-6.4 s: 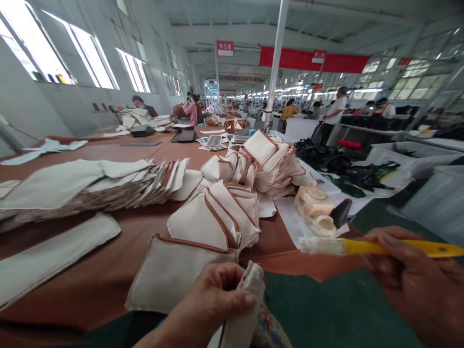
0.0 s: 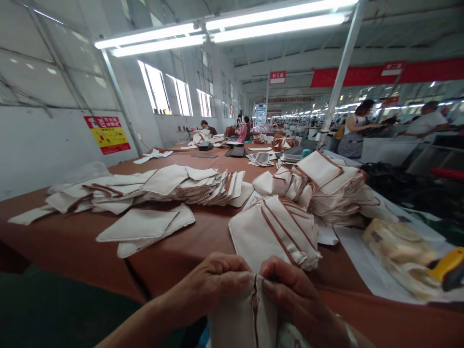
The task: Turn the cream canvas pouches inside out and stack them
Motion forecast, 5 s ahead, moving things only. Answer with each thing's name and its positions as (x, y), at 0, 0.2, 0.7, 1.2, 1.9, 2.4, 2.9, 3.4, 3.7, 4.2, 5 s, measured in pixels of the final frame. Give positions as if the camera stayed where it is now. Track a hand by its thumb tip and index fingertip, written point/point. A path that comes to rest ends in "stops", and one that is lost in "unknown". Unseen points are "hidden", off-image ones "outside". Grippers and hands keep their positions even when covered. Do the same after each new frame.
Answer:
cream canvas pouch with brown trim: (243, 317) (251, 318) (264, 328) (259, 333) outside outside (274, 342) (259, 331) (250, 319) (238, 333) (263, 339)
left hand: (254, 280)/(254, 295) (259, 286)/(258, 294) (268, 283)/(267, 294) (269, 259)/(273, 291) (285, 297)/(269, 312) (291, 304)/(271, 314) (288, 287)/(270, 307) (272, 319)/(251, 318) (229, 316)/(228, 310) (252, 347)/(248, 310) (273, 296)/(268, 294)
right hand: (266, 284)/(266, 292) (272, 272)/(272, 291) (267, 282)/(275, 286) (283, 285)/(280, 293) (289, 278)/(292, 311) (312, 315)/(313, 324) (299, 300)/(303, 317) (296, 287)/(280, 291) (289, 303)/(297, 303) (255, 338)/(269, 314) (274, 284)/(280, 294)

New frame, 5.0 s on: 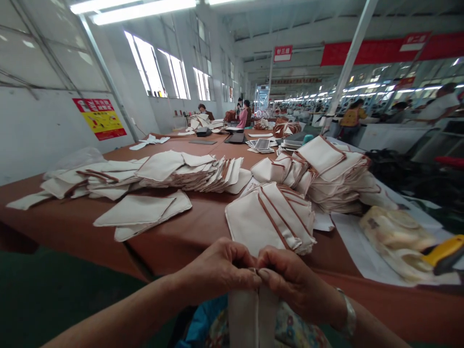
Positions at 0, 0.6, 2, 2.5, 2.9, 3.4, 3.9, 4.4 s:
cream canvas pouch with brown trim: (253, 315) (259, 313) (262, 326) (267, 336) (267, 329) (252, 283) (277, 152) (314, 151)
left hand: (260, 285)/(255, 283) (257, 275)/(255, 283) (276, 267)/(269, 293) (286, 298)/(268, 308) (275, 277)/(267, 298) (259, 254)/(244, 273) (231, 212)/(228, 195) (255, 192)/(255, 185)
right hand: (261, 273)/(268, 283) (262, 274)/(268, 280) (281, 288)/(276, 299) (286, 282)/(290, 304) (289, 294)/(291, 310) (283, 248)/(271, 227) (306, 135)/(301, 139) (288, 207)/(283, 206)

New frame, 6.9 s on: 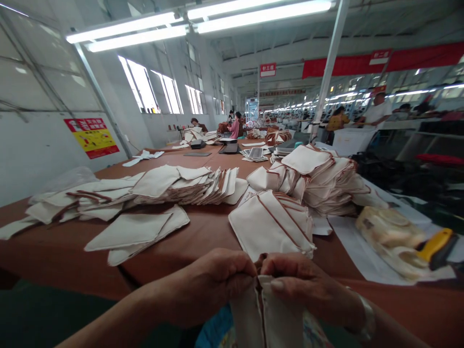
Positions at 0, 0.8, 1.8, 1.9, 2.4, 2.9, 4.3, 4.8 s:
cream canvas pouch with brown trim: (265, 317) (276, 320) (280, 335) (283, 337) (287, 335) (286, 333) (259, 323) (255, 320)
left hand: (256, 280)/(251, 296) (266, 282)/(265, 286) (293, 297)/(277, 307) (294, 299)/(279, 307) (292, 300)/(279, 308) (300, 299)/(281, 305) (252, 321)/(254, 302) (258, 291)/(263, 286)
right hand: (273, 291)/(269, 294) (272, 281)/(283, 287) (301, 321)/(290, 325) (305, 301)/(294, 294) (303, 301)/(307, 318) (301, 293)/(313, 312) (255, 300)/(261, 291) (273, 282)/(273, 285)

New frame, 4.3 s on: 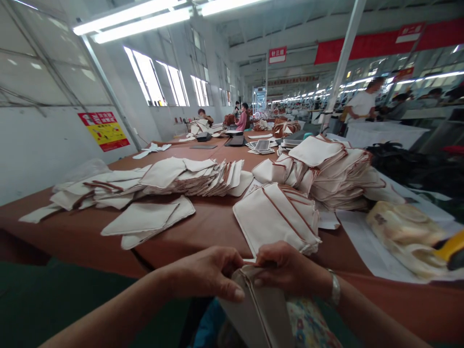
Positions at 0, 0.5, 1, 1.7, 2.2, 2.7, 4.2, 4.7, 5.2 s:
cream canvas pouch with brown trim: (257, 309) (254, 303) (264, 299) (270, 308) (266, 310) (270, 315) (269, 326) (276, 326) (275, 328)
left hand: (250, 308)/(253, 291) (257, 280)/(263, 276) (275, 268)/(271, 275) (254, 281)/(264, 280) (273, 277)/(263, 280) (280, 283)/(266, 284) (286, 291)/(269, 298) (281, 295)/(265, 295) (277, 296)/(258, 295)
right hand: (254, 288)/(260, 280) (272, 272)/(273, 275) (276, 262)/(277, 273) (277, 279)/(274, 284) (272, 275)/(277, 287) (273, 278)/(282, 292) (286, 301)/(281, 301) (288, 284)/(290, 308) (277, 299)/(281, 302)

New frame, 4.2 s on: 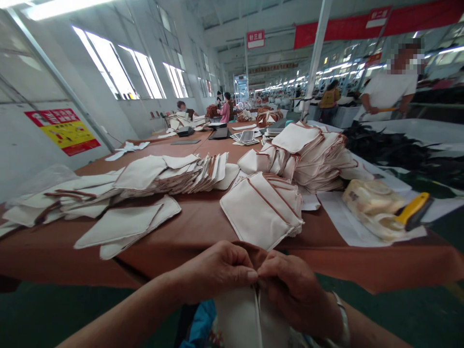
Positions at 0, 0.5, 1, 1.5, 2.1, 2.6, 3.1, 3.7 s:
cream canvas pouch with brown trim: (250, 314) (256, 314) (255, 315) (260, 316) (255, 308) (253, 314) (244, 314) (252, 318)
left hand: (264, 278)/(251, 286) (259, 283)/(246, 285) (257, 284)/(240, 285) (268, 269)/(248, 282) (264, 264)/(266, 282) (269, 279)/(268, 299) (262, 271)/(246, 290) (254, 272)/(232, 290)
right hand: (267, 287)/(261, 288) (267, 271)/(271, 292) (257, 287)/(262, 288) (256, 273)/(265, 281) (286, 289)/(274, 280) (278, 285)/(268, 289) (295, 267)/(285, 266) (266, 271)/(270, 285)

